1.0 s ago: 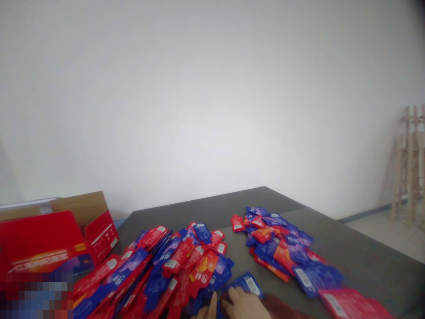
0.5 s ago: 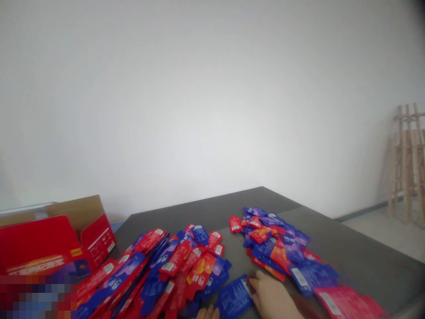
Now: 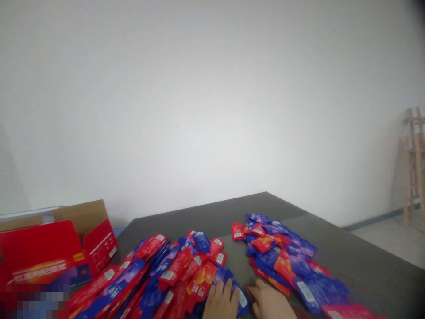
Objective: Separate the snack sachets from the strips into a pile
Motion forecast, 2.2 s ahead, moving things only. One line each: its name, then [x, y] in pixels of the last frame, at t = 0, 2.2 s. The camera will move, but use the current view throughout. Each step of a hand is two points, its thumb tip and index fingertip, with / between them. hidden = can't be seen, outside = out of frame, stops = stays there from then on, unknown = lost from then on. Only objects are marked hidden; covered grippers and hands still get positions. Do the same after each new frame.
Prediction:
left hand: [232, 305]/[237, 287] outside/[239, 291]

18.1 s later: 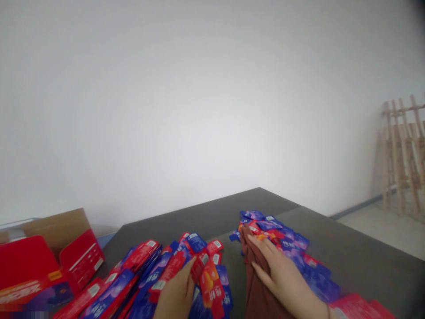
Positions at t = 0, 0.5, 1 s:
brown cloth: [259, 288] [249, 294] [241, 291]
right hand: [257, 266]/[246, 240] [262, 307]/[248, 270] [251, 286]/[245, 264]

